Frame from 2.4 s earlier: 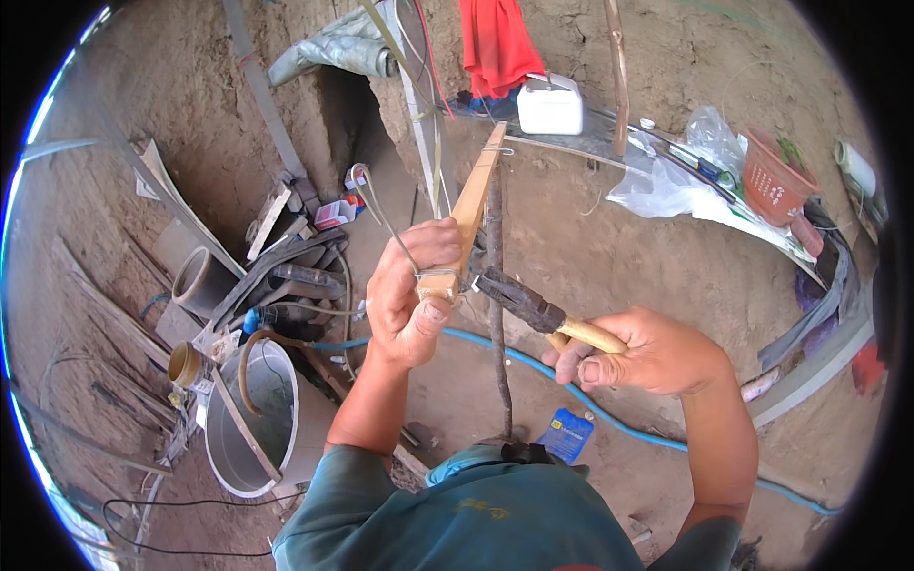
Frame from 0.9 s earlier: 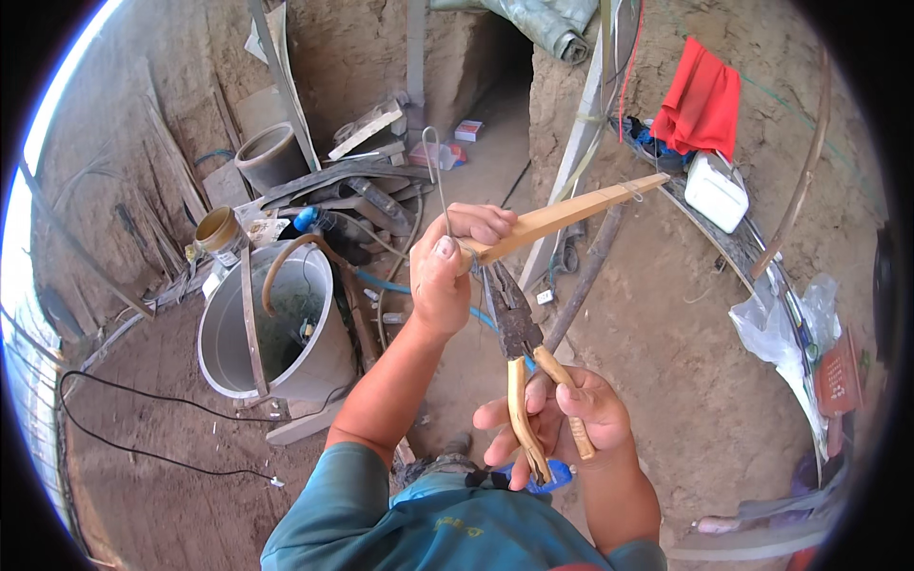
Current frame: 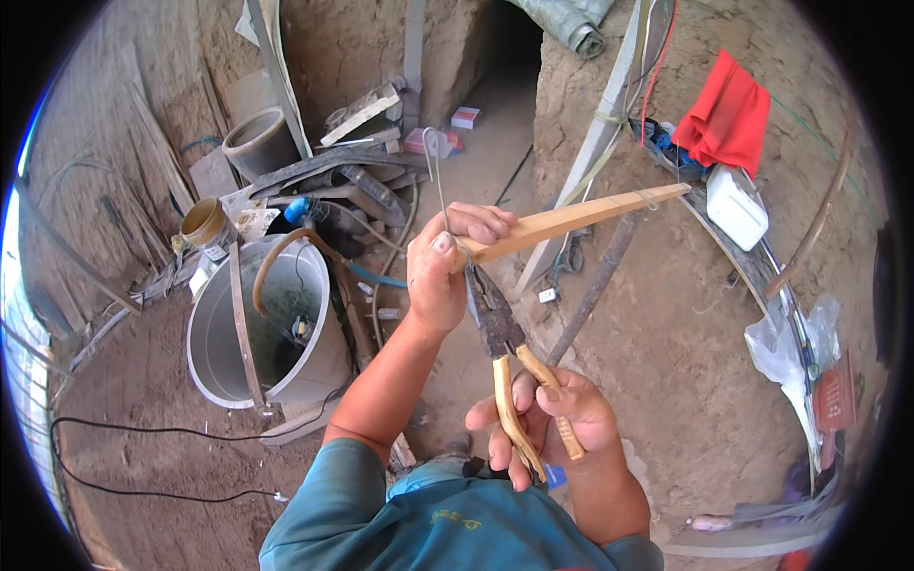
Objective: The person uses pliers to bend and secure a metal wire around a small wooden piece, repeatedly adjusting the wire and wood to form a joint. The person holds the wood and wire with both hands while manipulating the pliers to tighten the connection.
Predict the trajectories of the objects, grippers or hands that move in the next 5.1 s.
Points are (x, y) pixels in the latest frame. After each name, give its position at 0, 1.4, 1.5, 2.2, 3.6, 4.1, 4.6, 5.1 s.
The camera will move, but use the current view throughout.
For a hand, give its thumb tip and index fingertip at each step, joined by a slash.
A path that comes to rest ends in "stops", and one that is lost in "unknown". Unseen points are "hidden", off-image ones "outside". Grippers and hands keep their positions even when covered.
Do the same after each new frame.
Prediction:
pliers with yellow handles: (507, 347) (634, 329) (633, 329) (562, 351) (584, 343) (616, 353) (661, 346) (653, 371)
long light wooden slat: (557, 221) (609, 239) (611, 240) (589, 224) (603, 226) (617, 237) (646, 238) (650, 232)
bent metal wire hook: (438, 180) (518, 195) (518, 195) (485, 180) (493, 184) (532, 199) (571, 201) (574, 196)
left hand: (445, 239)/(488, 241) (528, 264)/(560, 262) (526, 262)/(558, 261) (489, 240)/(529, 245) (498, 243)/(537, 248) (541, 263)/(567, 263) (585, 271)/(602, 266) (592, 262)/(607, 257)
right hand: (558, 386)/(513, 401) (693, 350)/(708, 350) (687, 356)/(702, 355) (596, 387)/(555, 403) (629, 368)/(597, 397) (624, 401)/(643, 395) (708, 375)/(720, 380) (641, 419)/(651, 417)

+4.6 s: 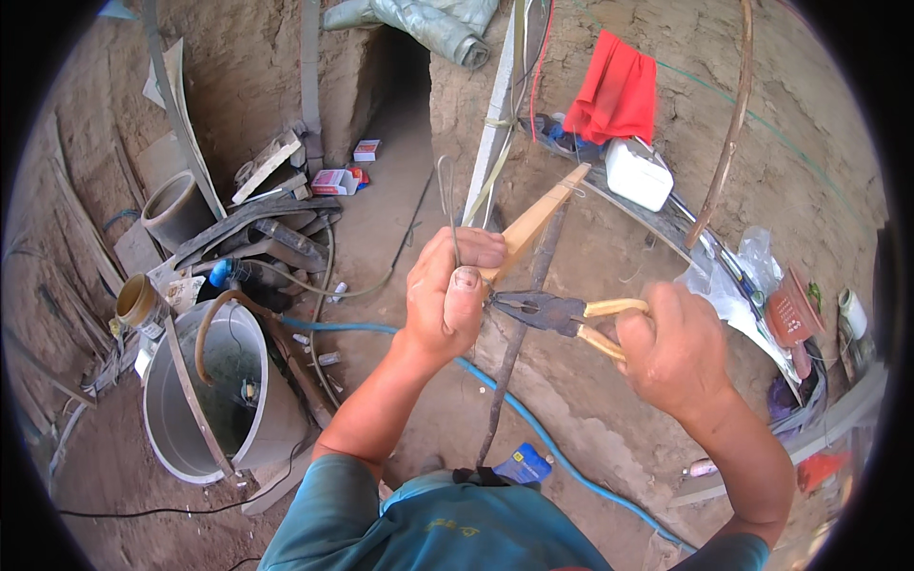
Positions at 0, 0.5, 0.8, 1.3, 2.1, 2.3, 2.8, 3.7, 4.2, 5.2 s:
pliers with yellow handles: (574, 317) (576, 342) (550, 351) (507, 357) (488, 358) (481, 352) (478, 353) (508, 355) (591, 322) (600, 342)
long light wooden slat: (528, 223) (531, 216) (529, 216) (526, 217) (519, 215) (518, 215) (512, 215) (536, 222) (573, 228) (597, 232)
bent metal wire hook: (450, 208) (452, 203) (450, 202) (436, 201) (408, 199) (408, 197) (402, 194) (437, 202) (492, 209) (529, 216)
left hand: (476, 267)/(493, 259) (480, 257)/(497, 249) (475, 256)/(494, 250) (456, 254)/(483, 250) (422, 250)/(460, 247) (422, 249)/(460, 248) (417, 246)/(458, 247) (456, 253)/(486, 252) (516, 266)/(532, 259) (561, 278)/(568, 265)
right hand: (630, 330)/(642, 330) (577, 389)/(589, 384) (579, 384)/(552, 395) (553, 383)/(520, 403) (527, 369)/(513, 402) (518, 368)/(506, 395) (511, 369)/(512, 399) (509, 393)/(507, 407) (615, 336)/(645, 313) (608, 373)/(633, 364)

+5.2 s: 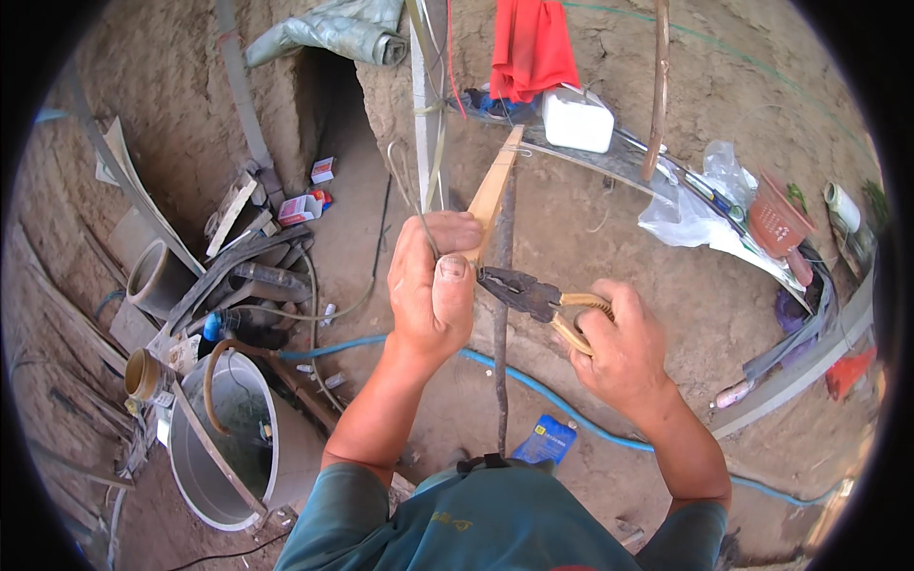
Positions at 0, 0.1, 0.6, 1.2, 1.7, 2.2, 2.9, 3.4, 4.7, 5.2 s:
pliers with yellow handles: (547, 304) (542, 309) (541, 301) (556, 315) (478, 368) (538, 285) (471, 202) (429, 226) (485, 153) (740, 177)
long light wooden slat: (490, 191) (487, 191) (473, 194) (475, 194) (510, 185) (473, 197) (440, 202) (449, 183) (479, 200) (569, 163)
bent metal wire hook: (411, 198) (404, 199) (389, 200) (391, 204) (427, 204) (360, 205) (341, 203) (374, 230) (458, 199) (643, 211)
left hand: (460, 251)/(470, 235) (453, 251)/(466, 234) (432, 251)/(451, 233) (428, 253)/(451, 241) (479, 243)/(482, 227) (392, 241)/(433, 230) (367, 230)/(388, 231) (405, 260)/(410, 228) (473, 277)/(479, 210) (634, 202)/(648, 220)
right hand: (566, 334)/(587, 319) (558, 346)/(570, 321) (554, 351)/(547, 330) (599, 341)/(609, 330) (479, 401)/(497, 383) (518, 338)/(525, 311) (467, 279)/(473, 242) (448, 275)/(452, 248) (507, 199)/(517, 174) (702, 217)/(718, 211)

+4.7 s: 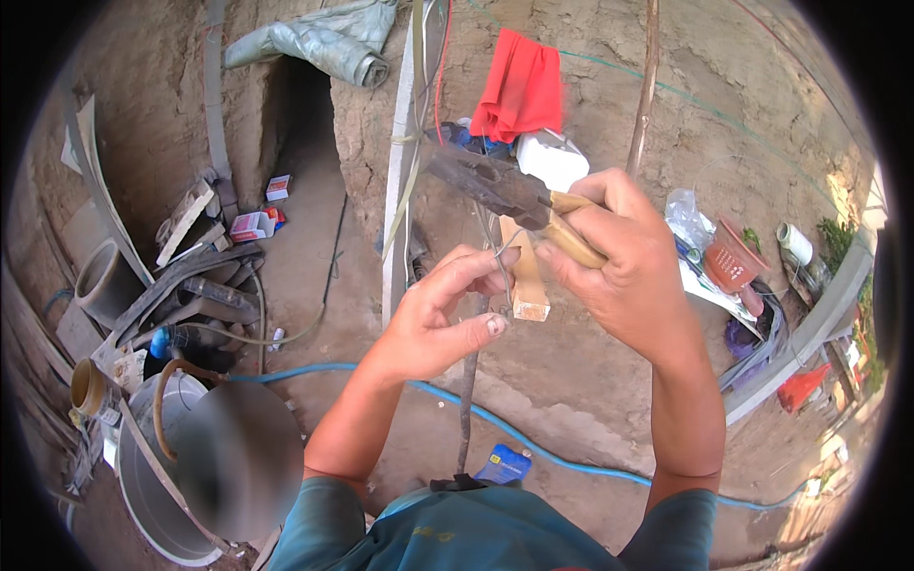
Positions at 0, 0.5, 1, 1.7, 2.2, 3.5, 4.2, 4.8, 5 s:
pliers with yellow handles: (534, 207) (726, 240) (747, 263) (734, 250) (744, 255) (747, 259) (742, 259) (739, 268) (750, 275)
long light wooden slat: (520, 250) (559, 233) (594, 244) (592, 250) (604, 266) stops
bent metal wire hook: (494, 246) (637, 274) (699, 291) (709, 296) (727, 311) (722, 312) stops
left hand: (504, 321)/(513, 258) (644, 259)/(651, 274) (704, 282)/(702, 285) (715, 287)/(712, 285) (720, 281)/(720, 280) (725, 293)/(724, 294) (724, 270)/(720, 277) (720, 280)/(719, 278) (715, 289)/(714, 285)
right hand: (549, 252)/(563, 232) (693, 272)/(705, 267) (722, 290)/(719, 291) (730, 272)/(725, 281) (736, 274)/(731, 284) (740, 277)/(731, 284) (737, 281)/(729, 288) (733, 281)/(728, 292) (739, 285)/(732, 294)

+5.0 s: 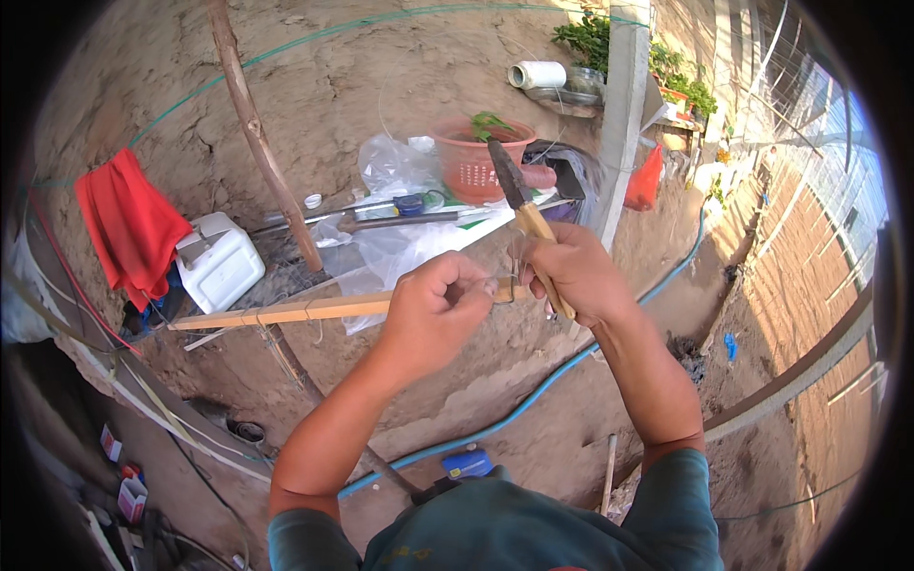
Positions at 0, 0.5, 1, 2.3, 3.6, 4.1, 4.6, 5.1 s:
pliers with yellow handles: (526, 211) (634, 267) (396, 180) (488, 248) (492, 250) (488, 250) (487, 252) (497, 246)
long light wooden slat: (350, 305) (330, 279) (330, 279) (349, 272) (384, 255) stops
bent metal wire hook: (514, 268) (495, 209) stops
left hand: (488, 292)/(483, 286) (461, 330)/(459, 307) (370, 407)/(364, 396) (448, 266)/(443, 232) (471, 269)/(469, 281) (463, 273)/(461, 280) (472, 261)/(469, 266) (472, 267)/(468, 255)
right hand: (520, 244)/(517, 257) (595, 285)/(589, 289) (388, 199)/(403, 208) (468, 258)/(468, 254) (476, 266)/(473, 267) (474, 266)/(472, 273) (470, 260)/(467, 270) (482, 249)/(478, 256)

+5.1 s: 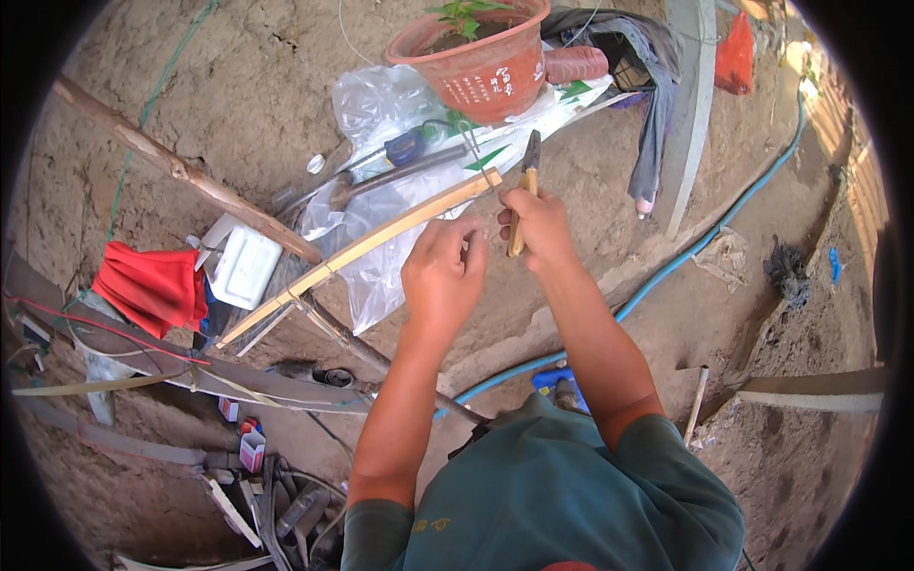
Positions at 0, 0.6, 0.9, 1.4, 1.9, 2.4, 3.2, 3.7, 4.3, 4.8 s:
pliers with yellow handles: (527, 181) (525, 180) (537, 190) (546, 207) (551, 213) (552, 217) (486, 164) (552, 227) (463, 269) (568, 355)
long light wooden slat: (357, 247) (358, 247) (356, 252) (355, 265) (351, 284) (352, 291) (326, 317) (329, 306) (314, 344) (324, 339)
bent metal wire hook: (474, 150) (474, 150) (474, 150) (477, 176) (472, 204) (465, 219) (487, 232) (438, 237) (367, 318) (419, 302)
left hand: (480, 235)/(471, 220) (475, 214)/(449, 181) (477, 216)/(450, 190) (480, 229)/(449, 206) (489, 261)/(451, 226) (477, 272)/(445, 241) (452, 299)/(425, 265) (444, 287)/(430, 245) (426, 298)/(448, 299) (428, 309)/(453, 308)
right hand: (504, 193)/(505, 199) (499, 184)/(499, 188) (502, 189)/(502, 196) (505, 211)/(505, 218) (508, 222)/(510, 224) (505, 236)/(514, 237) (462, 186)/(470, 196) (492, 273)/(511, 257) (435, 306)/(446, 295) (505, 378)/(514, 364)

